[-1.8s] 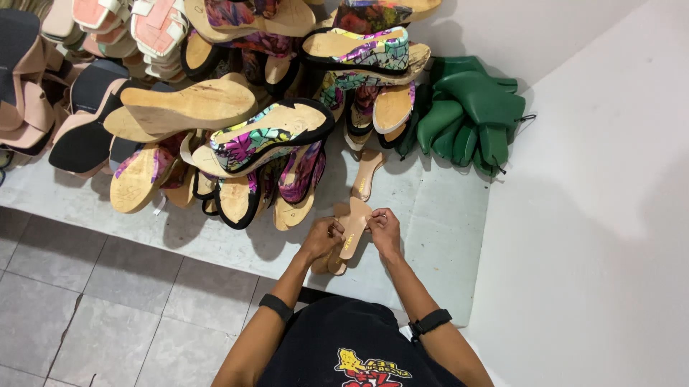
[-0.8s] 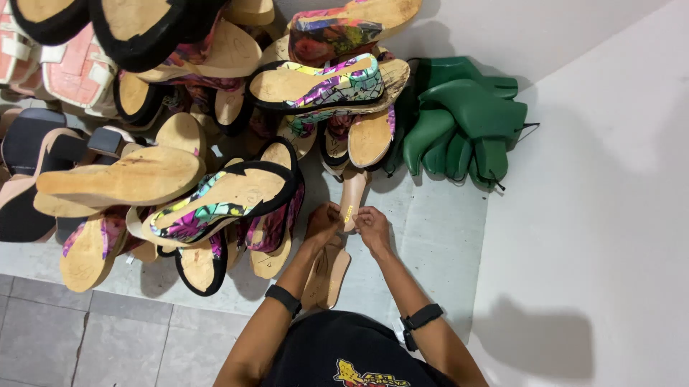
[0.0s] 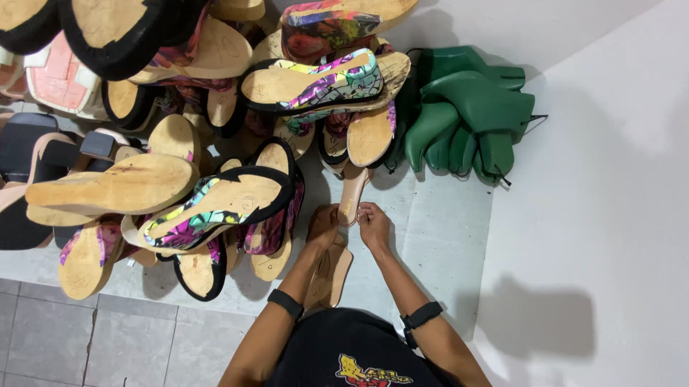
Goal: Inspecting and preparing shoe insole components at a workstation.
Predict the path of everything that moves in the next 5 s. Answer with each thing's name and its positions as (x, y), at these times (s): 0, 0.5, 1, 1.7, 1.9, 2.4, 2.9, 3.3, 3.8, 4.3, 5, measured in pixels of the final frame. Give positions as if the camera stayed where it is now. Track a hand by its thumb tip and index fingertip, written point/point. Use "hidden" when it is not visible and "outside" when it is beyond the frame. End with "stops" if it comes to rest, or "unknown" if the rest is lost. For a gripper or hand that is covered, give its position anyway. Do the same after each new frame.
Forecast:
tan insole liner: (339, 275) (335, 278) (330, 287) (333, 293) (334, 295) (333, 304) (343, 303) (354, 294) (371, 270) (348, 265) (352, 203)
tan insole liner with dark lettering: hidden hidden hidden (326, 296) (328, 299) (327, 297) (333, 295) (327, 293) (318, 284) hidden hidden
left hand: (333, 210)/(340, 207) (327, 247)/(326, 238) (320, 284)/(316, 277) (322, 290)/(321, 285) (327, 289)/(325, 283) (327, 292)/(325, 285) (329, 289)/(329, 286) (324, 284)/(319, 282) (311, 281)/(308, 270) (342, 270)/(339, 255) (341, 220)/(339, 206)
right hand: (362, 212)/(361, 205) (348, 262)/(354, 258) (342, 285)/(346, 273) (340, 288)/(345, 270) (323, 309)/(342, 270) (324, 312)/(336, 274) (335, 305)/(341, 274) (351, 293)/(354, 276) (378, 269)/(384, 265) (355, 267)/(366, 243) (360, 210)/(361, 204)

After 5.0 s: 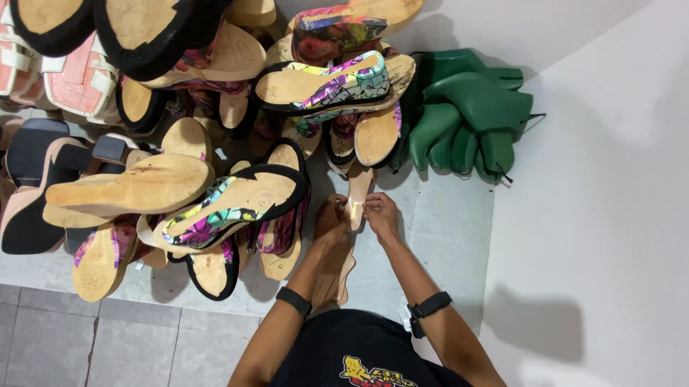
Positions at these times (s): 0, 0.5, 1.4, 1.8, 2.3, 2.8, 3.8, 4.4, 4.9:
tan insole liner: hidden hidden (332, 278) (328, 284) (329, 295) (331, 310) (349, 285) (349, 260) (358, 204)
left hand: (346, 215)/(344, 201) (349, 209)/(347, 198) (324, 276)/(319, 267) (324, 292)/(315, 274) (335, 294)/(325, 285) (336, 293)/(331, 290) (330, 294)/(325, 295) (351, 260)/(346, 259) (357, 223)/(349, 213)
right hand: (364, 205)/(365, 199) (365, 197)/(368, 190) (346, 271)/(348, 264) (343, 284)/(346, 270) (334, 300)/(335, 280) (325, 317)/(335, 277) (360, 280)/(362, 271) (353, 268)/(351, 257) (362, 214)/(361, 210)

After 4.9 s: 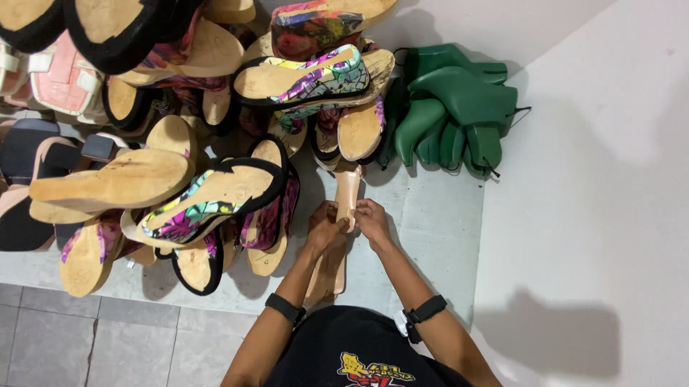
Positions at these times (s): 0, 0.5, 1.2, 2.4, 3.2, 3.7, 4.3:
tan insole liner: (339, 271) (339, 271) (339, 271) (342, 248) (346, 197) (346, 195) (343, 190)
left hand: (347, 219)/(339, 209) (344, 204)/(338, 196) (339, 205)/(330, 198) (327, 266)/(325, 257) (334, 205)/(333, 200) (332, 203)/(329, 195) (330, 211)/(330, 203)
right hand: (352, 210)/(352, 206) (354, 203)/(357, 199) (355, 205)/(360, 199) (349, 255)/(350, 254) (350, 207)/(352, 205) (352, 204)/(359, 197) (349, 213)/(358, 201)

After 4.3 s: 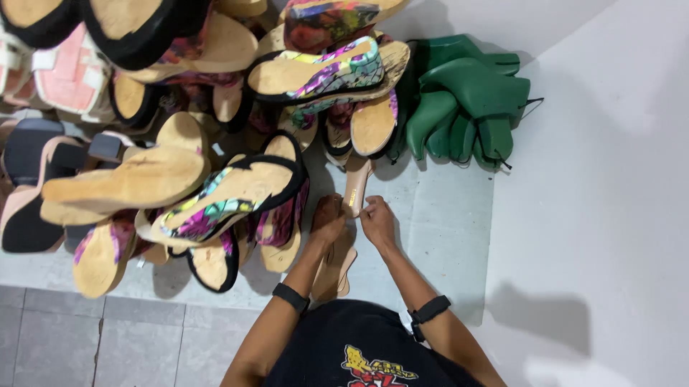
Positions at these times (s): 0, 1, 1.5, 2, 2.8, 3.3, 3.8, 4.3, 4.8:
tan insole liner: hidden (340, 265) (344, 276) (345, 279) (350, 266) (345, 249) (355, 205) (356, 188) (356, 190)
left hand: (342, 209)/(341, 201) (342, 292)/(326, 267) (347, 284)/(335, 268) (347, 288)/(343, 283) (314, 261)/(313, 264) (341, 250)/(337, 245) (350, 215)/(340, 203) (348, 203)/(343, 200) (336, 202)/(339, 197)
right hand: (362, 210)/(370, 199) (354, 261)/(356, 259) (348, 274)/(351, 259) (350, 268)/(350, 261) (363, 259)/(361, 254) (352, 252)/(351, 251) (364, 218)/(364, 210) (364, 192)/(367, 184) (368, 197)/(371, 191)

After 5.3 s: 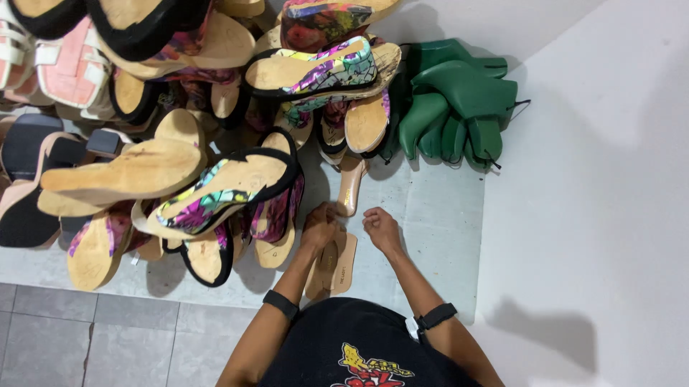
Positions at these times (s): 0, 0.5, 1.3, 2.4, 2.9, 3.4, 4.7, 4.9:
tan insole liner: hidden hidden hidden (346, 276) (339, 271) (345, 242) (349, 192) (350, 189)
tan insole liner with dark lettering: (344, 263) (341, 267) (336, 278) (324, 269) (330, 254) (327, 283) hidden hidden
left hand: (333, 219)/(335, 212) (325, 261)/(323, 254) (324, 264)/(325, 264) (312, 256)/(315, 257) (310, 245)/(313, 243) (328, 226)/(329, 225) (340, 203)/(334, 197) (336, 200)/(334, 193)
right hand: (367, 221)/(367, 216) (340, 265)/(350, 245) (343, 260)/(345, 259) (351, 255)/(353, 258) (340, 269)/(337, 262) (348, 242)/(345, 240) (356, 191)/(361, 189) (356, 199)/(362, 193)

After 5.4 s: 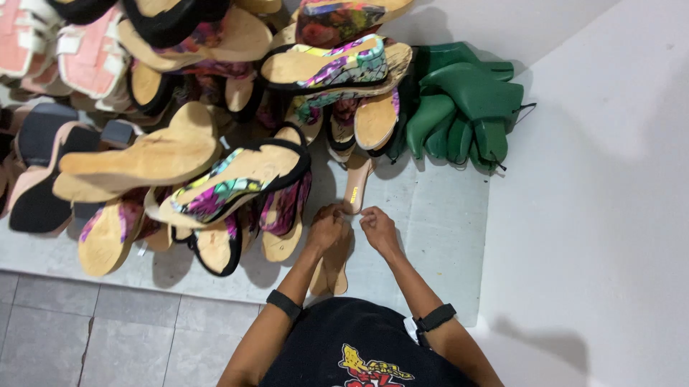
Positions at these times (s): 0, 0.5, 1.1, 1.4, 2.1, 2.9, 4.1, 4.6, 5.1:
tan insole liner: hidden (333, 263) (339, 257) (344, 248) (351, 212) (356, 186) stops
left hand: (341, 215)/(343, 209) (322, 263)/(320, 256) (327, 271)/(322, 258) (330, 262)/(329, 253) (335, 235)/(334, 226) (345, 202)/(342, 196) (335, 248)/(333, 246) (323, 279)/(319, 274) (326, 277)/(332, 273)
right hand: (364, 221)/(365, 213) (335, 269)/(342, 260) (341, 263)/(345, 262) (348, 265)/(350, 263) (357, 226)/(359, 224) (362, 190)/(367, 189) (354, 238)/(354, 226) (334, 250)/(342, 248) (354, 249)/(353, 246)

